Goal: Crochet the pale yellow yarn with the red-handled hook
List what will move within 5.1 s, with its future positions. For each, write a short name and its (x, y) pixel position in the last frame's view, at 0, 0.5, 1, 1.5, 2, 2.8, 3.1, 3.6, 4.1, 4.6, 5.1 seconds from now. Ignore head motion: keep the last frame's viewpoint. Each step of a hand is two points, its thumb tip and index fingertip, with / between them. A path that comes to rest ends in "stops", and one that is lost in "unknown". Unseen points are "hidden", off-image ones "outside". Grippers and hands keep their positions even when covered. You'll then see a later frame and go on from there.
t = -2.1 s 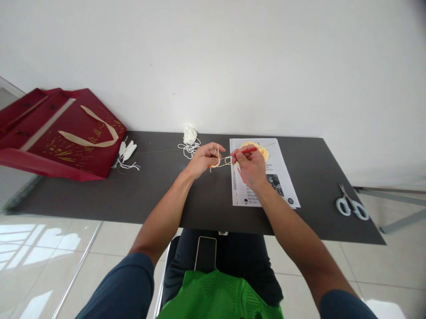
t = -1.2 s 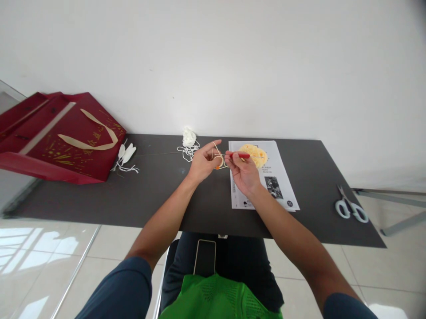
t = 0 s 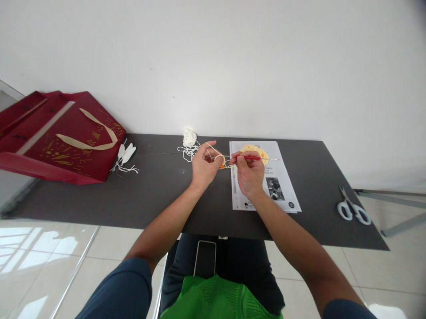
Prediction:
red-handled crochet hook: (250, 158) (248, 162) (238, 169) (236, 170) (245, 158) (250, 155) (250, 156) (249, 155) (244, 156) (243, 158) (237, 172)
left hand: (223, 157)/(216, 143) (218, 157)/(214, 145) (217, 153)/(209, 144) (221, 154)/(214, 145) (223, 156)/(218, 142) (220, 161)/(221, 145) (222, 163)/(221, 147) (222, 163)/(223, 148) (225, 157)/(222, 154) (226, 158)/(219, 138) (223, 154)/(219, 143)
right hand: (239, 155)/(242, 156) (235, 158)/(238, 158) (227, 166)/(227, 162) (226, 166)/(226, 161) (233, 157)/(234, 155) (238, 154)/(238, 156) (235, 157)/(238, 157) (240, 154)/(243, 156) (236, 153)/(236, 155) (232, 156)/(234, 156) (227, 167)/(225, 162)

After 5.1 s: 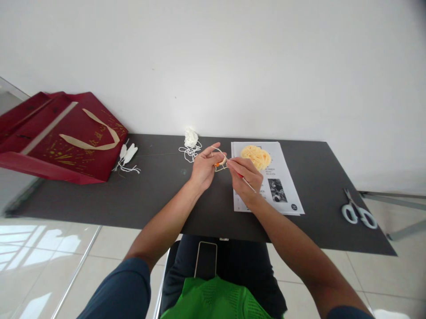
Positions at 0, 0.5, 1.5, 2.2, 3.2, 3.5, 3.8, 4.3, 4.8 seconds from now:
red-handled crochet hook: (238, 174) (249, 156) (252, 155) (252, 155) (244, 158) (247, 158) (253, 159) (254, 160) (246, 169)
left hand: (225, 155)/(220, 144) (227, 159)/(223, 145) (220, 162)/(225, 147) (222, 165)/(226, 154) (227, 159)/(222, 141) (226, 160)/(224, 145) (225, 160)/(223, 146) (225, 160)/(222, 147) (221, 157)/(218, 147)
right hand: (229, 168)/(226, 163) (239, 155)/(240, 154) (241, 155)/(244, 155) (240, 157)/(244, 157) (236, 155)/(236, 156) (238, 156)/(240, 157) (241, 157)/(246, 159) (242, 158)/(245, 159) (234, 165)/(236, 164)

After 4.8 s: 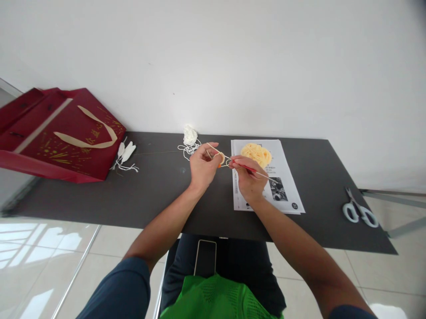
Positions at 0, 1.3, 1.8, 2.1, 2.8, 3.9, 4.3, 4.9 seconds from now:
red-handled crochet hook: (246, 167) (251, 159) (257, 155) (255, 156) (247, 155) (240, 166) (248, 155) (255, 154)
right hand: (234, 163)/(236, 162) (238, 158)/(240, 158) (243, 155)/(246, 156) (244, 155)/(247, 156) (240, 153)/(240, 154) (229, 164)/(230, 158) (238, 154)/(240, 153) (242, 154)/(246, 154)

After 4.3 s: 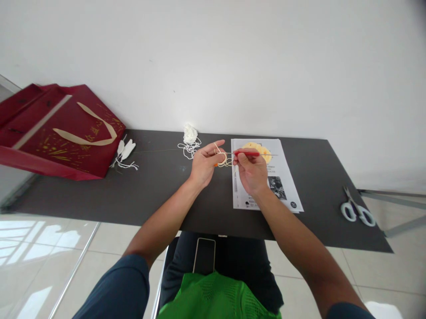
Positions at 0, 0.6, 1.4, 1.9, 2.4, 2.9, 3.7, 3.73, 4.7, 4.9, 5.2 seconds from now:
red-handled crochet hook: (248, 153) (254, 153) (254, 153) (253, 152) (245, 155) (241, 156) (254, 154) (255, 153) (252, 158) (250, 160) (247, 162)
left hand: (227, 156)/(224, 142) (224, 157)/(224, 144) (222, 162)/(227, 153) (223, 160)/(227, 154) (232, 158)/(230, 151) (229, 157)/(225, 143) (227, 157)/(225, 145) (227, 157)/(225, 145) (221, 155)/(221, 146) stops

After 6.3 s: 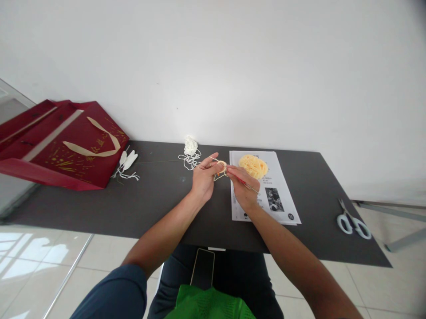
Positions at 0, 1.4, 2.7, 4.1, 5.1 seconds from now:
red-handled crochet hook: (237, 178) (250, 165) (242, 168) (242, 168) (253, 165)
left hand: (224, 164)/(219, 154) (222, 169)/(225, 162) (226, 169)/(225, 160) stops
right hand: (229, 174)/(227, 170) (240, 164)/(245, 165) (235, 165)/(238, 166) (234, 167)/(236, 165) (243, 165)/(248, 164)

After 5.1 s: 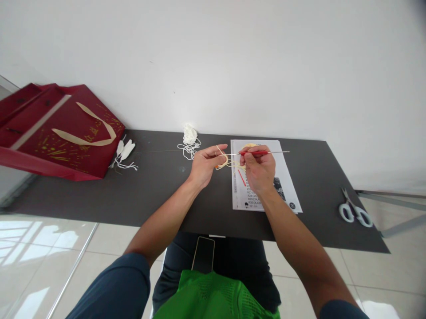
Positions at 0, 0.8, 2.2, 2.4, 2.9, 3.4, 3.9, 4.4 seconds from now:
small pale yellow and orange crochet piece: (223, 162) (219, 160) (220, 161) (220, 162) (214, 166) (212, 167) (220, 160) (220, 160)
left hand: (228, 157)/(227, 146) (221, 158)/(228, 155) (224, 158)/(226, 150) (224, 158)/(225, 150) (220, 163)/(225, 156) (218, 166)/(225, 162) (224, 156)/(223, 147) (223, 156)/(224, 150)

